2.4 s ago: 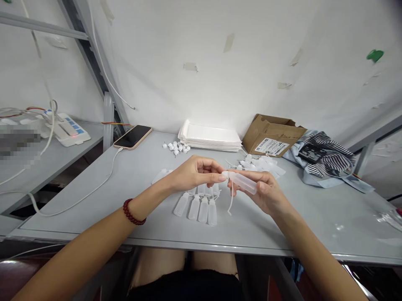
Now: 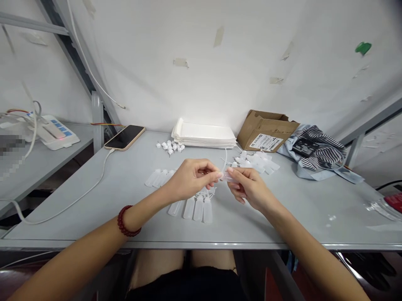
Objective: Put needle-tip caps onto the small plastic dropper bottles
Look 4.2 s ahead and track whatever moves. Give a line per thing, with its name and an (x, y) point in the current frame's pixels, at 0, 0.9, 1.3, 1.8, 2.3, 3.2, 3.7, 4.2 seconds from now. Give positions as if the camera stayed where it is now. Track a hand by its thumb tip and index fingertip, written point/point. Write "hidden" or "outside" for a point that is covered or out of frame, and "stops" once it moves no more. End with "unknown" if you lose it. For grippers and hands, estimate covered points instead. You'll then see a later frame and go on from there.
translucent dropper bottle: (231, 177) (227, 174) (228, 174) (228, 173) (225, 173) (246, 164) hidden hidden
left hand: (222, 175)/(221, 178) (220, 173)/(216, 179) (221, 169)/(214, 186) (221, 177)/(218, 184) (218, 167)/(213, 179) (175, 156)/(174, 151) stops
right hand: (227, 168)/(231, 185) (227, 167)/(236, 183) (226, 166)/(236, 183) (225, 166)/(232, 181) (222, 174)/(217, 176) (239, 164)/(240, 162) (207, 229)/(207, 198) (205, 230)/(209, 204)

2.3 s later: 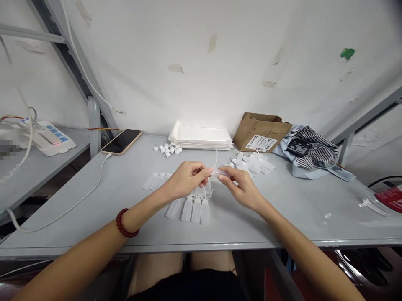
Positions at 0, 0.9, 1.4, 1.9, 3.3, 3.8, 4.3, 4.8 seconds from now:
translucent dropper bottle: (221, 175) (242, 166) hidden hidden hidden hidden hidden hidden
translucent dropper bottle: (205, 212) (205, 212) (205, 212) (205, 213) (227, 183) (228, 173) (225, 168) (224, 173)
left hand: (214, 169)/(210, 181) (173, 159)/(171, 154) (172, 159)/(170, 153) (174, 159)/(172, 153) (213, 170)/(219, 174) (213, 173)/(223, 168) (213, 170)/(218, 171) (215, 173)/(220, 171)
right hand: (218, 176)/(214, 178) (235, 166)/(236, 164) (204, 230)/(205, 200) (203, 232)/(207, 205) (236, 192)/(217, 173) (240, 170)/(220, 170) (228, 169)/(224, 164) (225, 168)/(224, 186)

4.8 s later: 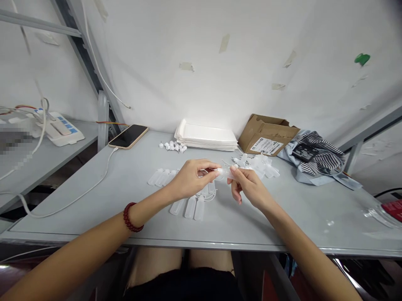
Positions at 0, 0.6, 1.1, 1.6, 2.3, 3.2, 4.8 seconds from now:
translucent dropper bottle: (229, 173) (227, 175) (226, 174) (226, 175) (252, 157) hidden hidden
translucent dropper bottle: (199, 209) (199, 209) (199, 209) (199, 209) (199, 209) (199, 209) (215, 196)
white needle-tip cap: (219, 171) (218, 173) (214, 170) (217, 172) (247, 150) hidden hidden
left hand: (221, 173)/(225, 171) (219, 174)/(224, 175) (216, 170)/(220, 173) (218, 174)/(222, 175) (180, 153)/(188, 150) unknown
right hand: (231, 168)/(229, 186) (228, 172)/(230, 187) (221, 178)/(219, 175) (225, 172)/(224, 184) (250, 154)/(246, 162) (209, 206)/(206, 193) (208, 213)/(212, 184)

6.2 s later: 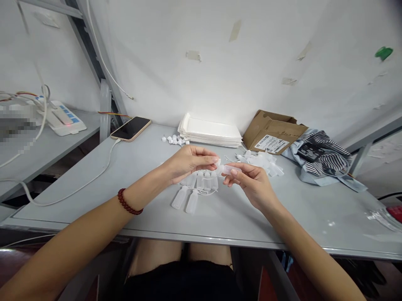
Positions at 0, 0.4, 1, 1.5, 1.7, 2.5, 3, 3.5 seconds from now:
white needle-tip cap: (218, 162) (219, 165) (222, 172) (219, 169) (221, 170) (220, 169) (222, 166) (221, 170)
left hand: (219, 160)/(220, 159) (221, 163)/(220, 162) (222, 171)/(223, 171) (223, 161)/(208, 175) (224, 168)/(215, 176) (223, 167)/(215, 180) (223, 162)/(217, 176) (224, 171)/(221, 177)
right hand: (231, 171)/(225, 167) (231, 169)/(226, 165) (230, 166)/(232, 185) (229, 170)/(224, 178) (230, 169)/(228, 181) (229, 171)/(223, 174) (233, 167)/(225, 171) (232, 167)/(228, 177)

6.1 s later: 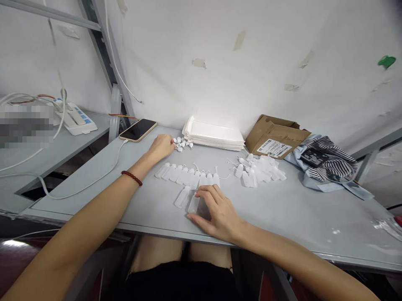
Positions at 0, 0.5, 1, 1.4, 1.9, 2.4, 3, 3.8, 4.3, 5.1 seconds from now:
translucent dropper bottle: (193, 205) (193, 214) (194, 213) (196, 214) (223, 179) (226, 175) (230, 168) stops
white needle-tip cap: hidden hidden hidden (173, 141) (215, 161) (217, 164) (216, 162) (219, 162) (221, 162) (222, 160)
left hand: (175, 146)/(173, 141) (175, 146)/(173, 142) (175, 147)/(173, 142) (176, 143)/(173, 145) (219, 158)/(217, 163) (220, 161)/(221, 167) (218, 160)/(217, 165) (222, 164)/(223, 164) (221, 164)/(224, 161) (222, 167)/(228, 154)
right hand: (191, 216)/(194, 198) (194, 228)/(190, 211) (196, 227)/(187, 203) (198, 227)/(189, 206) (222, 193)/(227, 176) (228, 186)/(231, 172) (239, 171)/(234, 164) (238, 167)/(233, 164) (239, 162)/(232, 182) (235, 164)/(232, 184)

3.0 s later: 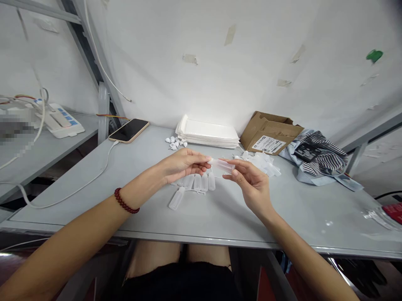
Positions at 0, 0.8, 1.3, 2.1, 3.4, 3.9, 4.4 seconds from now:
translucent dropper bottle: (224, 167) (225, 167) (226, 167) (225, 166) (228, 173) stops
white needle-tip cap: (210, 161) (213, 161) (215, 161) (216, 159) (216, 166) stops
left hand: (212, 158)/(212, 165) (216, 163)/(218, 162) (215, 163)/(218, 159) (216, 166)/(222, 152) (218, 166)/(214, 173) (214, 171)/(219, 173) (217, 168)/(215, 173)
right hand: (233, 170)/(228, 163) (233, 165)/(227, 162) (233, 160)/(227, 180) (229, 162)/(227, 183) (223, 175)/(223, 178) (225, 168)/(225, 185) (221, 173)/(226, 186)

